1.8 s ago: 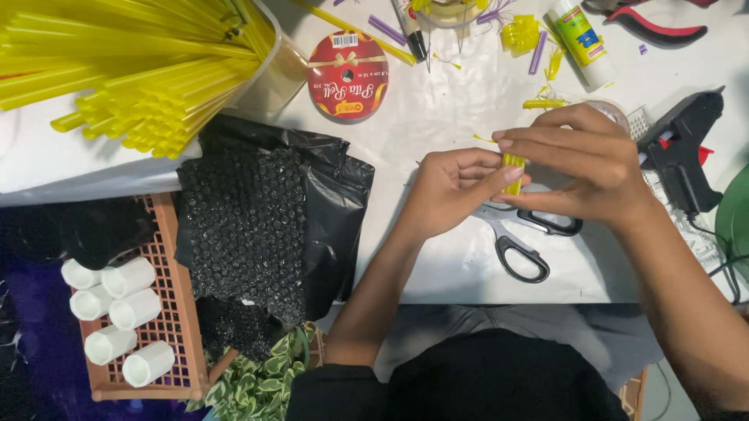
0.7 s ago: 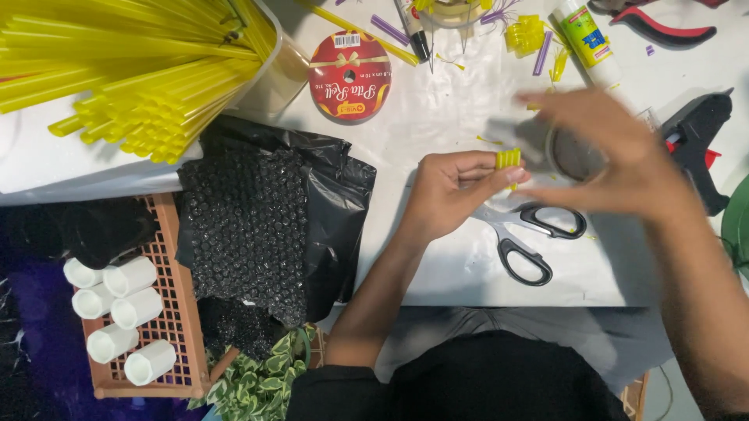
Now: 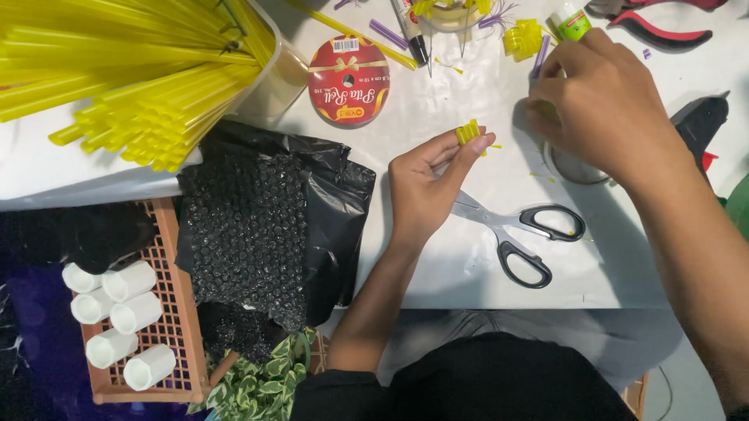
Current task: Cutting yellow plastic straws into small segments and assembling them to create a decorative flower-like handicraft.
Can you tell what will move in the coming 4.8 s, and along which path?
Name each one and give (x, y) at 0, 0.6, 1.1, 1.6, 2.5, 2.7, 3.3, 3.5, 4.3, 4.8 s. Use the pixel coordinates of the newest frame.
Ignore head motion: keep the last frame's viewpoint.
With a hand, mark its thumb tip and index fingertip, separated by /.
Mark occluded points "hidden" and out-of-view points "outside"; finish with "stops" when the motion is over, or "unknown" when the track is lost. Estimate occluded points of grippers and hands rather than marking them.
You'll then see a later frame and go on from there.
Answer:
bunch of short yellow straw segments: (469, 136) (503, 165) (512, 172) (513, 181) (508, 175) (509, 175) (510, 176) (512, 176) (502, 161) (487, 148)
short yellow straw segment: (537, 112) (515, 167) hidden hidden hidden hidden hidden hidden hidden hidden
left hand: (483, 143)/(486, 132) (513, 175)/(519, 157) (518, 181)/(524, 172) (519, 188)/(524, 185) (519, 185)/(521, 177) (519, 187)/(522, 176) (520, 186)/(522, 173) (524, 184)/(525, 173) (513, 173)/(519, 164) (498, 157)/(500, 137)
right hand: (535, 99)/(543, 97) (520, 162)/(520, 154) (502, 224)/(511, 141) (500, 196)/(501, 156) (490, 197)/(499, 147) (493, 196)/(498, 149) (490, 186)/(498, 151) (491, 190)/(502, 149) (482, 192)/(497, 134) (500, 145)/(497, 129)

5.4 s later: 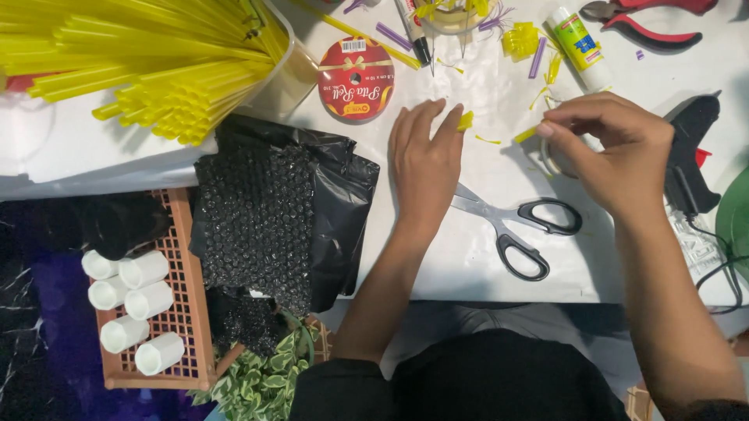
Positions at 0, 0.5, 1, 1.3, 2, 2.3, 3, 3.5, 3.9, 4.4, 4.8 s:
bunch of short yellow straw segments: (465, 122) (442, 111) (429, 108) (440, 111) (470, 135) (466, 132) (459, 128) stops
short yellow straw segment: (528, 133) (470, 171) (509, 112) (484, 165) (513, 125) (534, 123) (554, 160) (528, 150) (530, 164) (534, 163) (537, 162)
left hand: (455, 131)/(459, 110) (442, 115)/(440, 94) (431, 111)/(427, 90) (445, 116)/(441, 94) (491, 130)/(486, 97) (534, 139)/(526, 112) (544, 170)/(544, 156) (525, 161)/(524, 152) (525, 158)/(529, 153) (527, 159)/(533, 145) (531, 160)/(537, 159)
right hand: (541, 124)/(551, 116) (482, 160)/(474, 168) (530, 99)/(513, 111) (502, 147)/(488, 154) (524, 134)/(534, 125) (536, 143)/(551, 136) (561, 162)/(562, 154) (533, 152)/(538, 146) (539, 147)/(544, 143) (553, 163)/(537, 146) (558, 157)/(561, 146)

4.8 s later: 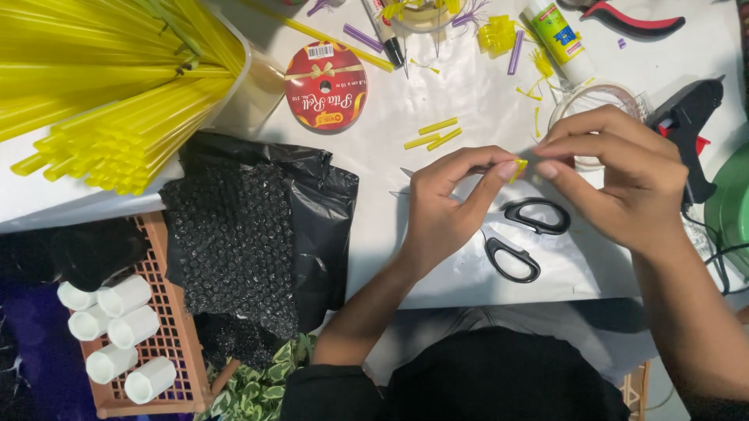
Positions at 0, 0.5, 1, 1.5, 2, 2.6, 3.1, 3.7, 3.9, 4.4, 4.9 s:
short yellow straw segment: (517, 170) (522, 163) (523, 161) (521, 160) (518, 163) (520, 166) (521, 169) (531, 196) (535, 205) (541, 190) (537, 190)
left hand: (510, 168)/(516, 165) (515, 171)/(516, 167) (514, 172)/(520, 164) (513, 170)/(517, 161) (507, 165)/(510, 169) (510, 173)/(511, 176) (515, 176)/(516, 181) (530, 204)/(533, 212) (523, 202)/(531, 210) (531, 200)/(538, 183) (511, 195)/(541, 182)
right hand: (538, 161)/(541, 150) (532, 163)/(533, 157) (530, 162)/(533, 160) (526, 157)/(528, 157) (533, 154)/(530, 156) (527, 167)/(521, 165) (534, 164)/(531, 168) (538, 209)/(542, 208) (535, 212)/(543, 206) (541, 196)/(548, 190) (539, 197)/(549, 190)

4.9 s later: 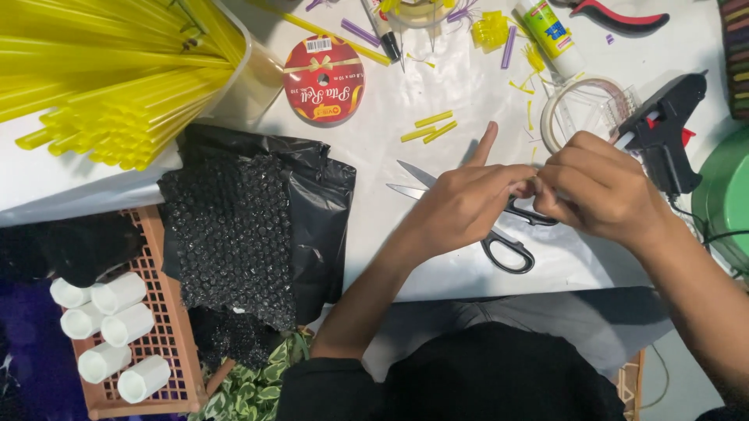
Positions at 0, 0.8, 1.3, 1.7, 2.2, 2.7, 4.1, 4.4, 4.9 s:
short yellow straw segment: (534, 177) (529, 177) (531, 184) (523, 189) (465, 151) (457, 149) stops
short yellow straw segment: (440, 132) (440, 132) (440, 132) (440, 132) (440, 132) (453, 120) (524, 148) (517, 145) (505, 148)
left hand: (509, 185)/(537, 171) (514, 169)/(511, 184) (522, 185)/(527, 184) (507, 192)/(525, 185) (440, 139)/(442, 121) (442, 123)/(449, 115) (511, 158)/(513, 132) (509, 156)/(511, 153) (498, 150)/(505, 135)
right hand: (536, 186)/(546, 180) (531, 181)/(541, 180) (535, 185)/(533, 183) (530, 191)/(537, 191) (476, 159)/(488, 155) (498, 141)/(506, 134) (535, 148)/(537, 141) (520, 144)/(531, 141) (525, 152)/(513, 135)

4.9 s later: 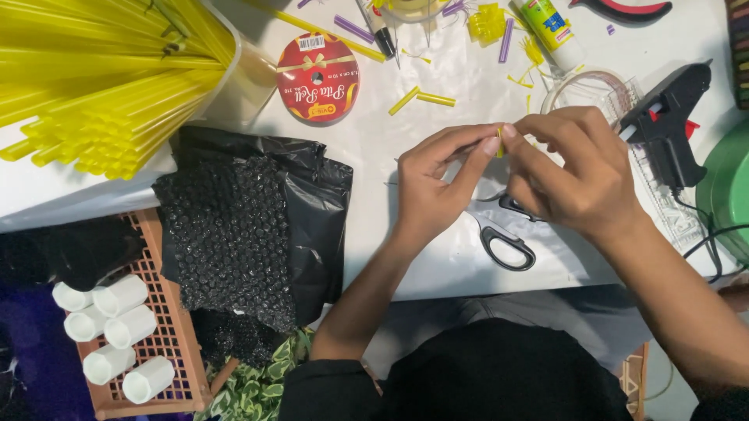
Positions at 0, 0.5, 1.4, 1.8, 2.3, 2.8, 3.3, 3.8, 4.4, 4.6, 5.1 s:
short yellow straw segment: (500, 144) (510, 138) (510, 139) hidden hidden hidden hidden hidden (484, 145) hidden hidden
left hand: (493, 146)/(500, 130) (497, 146)/(504, 139) (497, 149)/(503, 149) (506, 173)/(513, 175) (513, 190)/(518, 193) (494, 172)/(514, 182) (482, 183)/(517, 179) (511, 171)/(512, 175) (494, 147)/(498, 140) (492, 144)/(494, 143) (506, 145)/(506, 154)
right hand: (521, 147)/(507, 130) (517, 136)/(522, 127) (512, 138)/(519, 142) (523, 174)/(524, 170) (527, 191)/(525, 185) (532, 174)/(530, 177) (519, 192)/(540, 183) (524, 175)/(534, 179) (501, 145)/(493, 157) (493, 150)/(486, 162) (503, 144)/(492, 163)

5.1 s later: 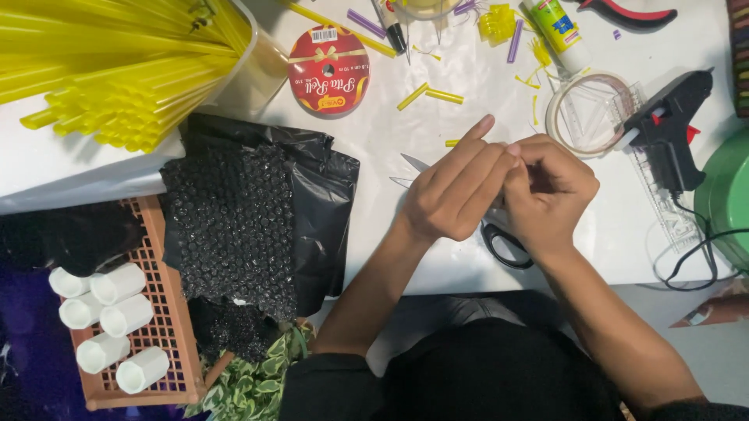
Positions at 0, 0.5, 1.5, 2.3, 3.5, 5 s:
short yellow straw segment: hidden hidden (495, 141) (502, 137) (489, 129) (468, 140)
left hand: (518, 145)/(518, 153) (501, 140)/(508, 143) (495, 129)/(485, 128) (501, 139)/(506, 135) (477, 129)/(484, 122) (420, 105)/(424, 96)
right hand: (512, 146)/(501, 164) (500, 139)/(492, 163) (500, 135)/(499, 157) (512, 137)/(500, 149) (482, 144)/(492, 120) (476, 154)/(483, 145)

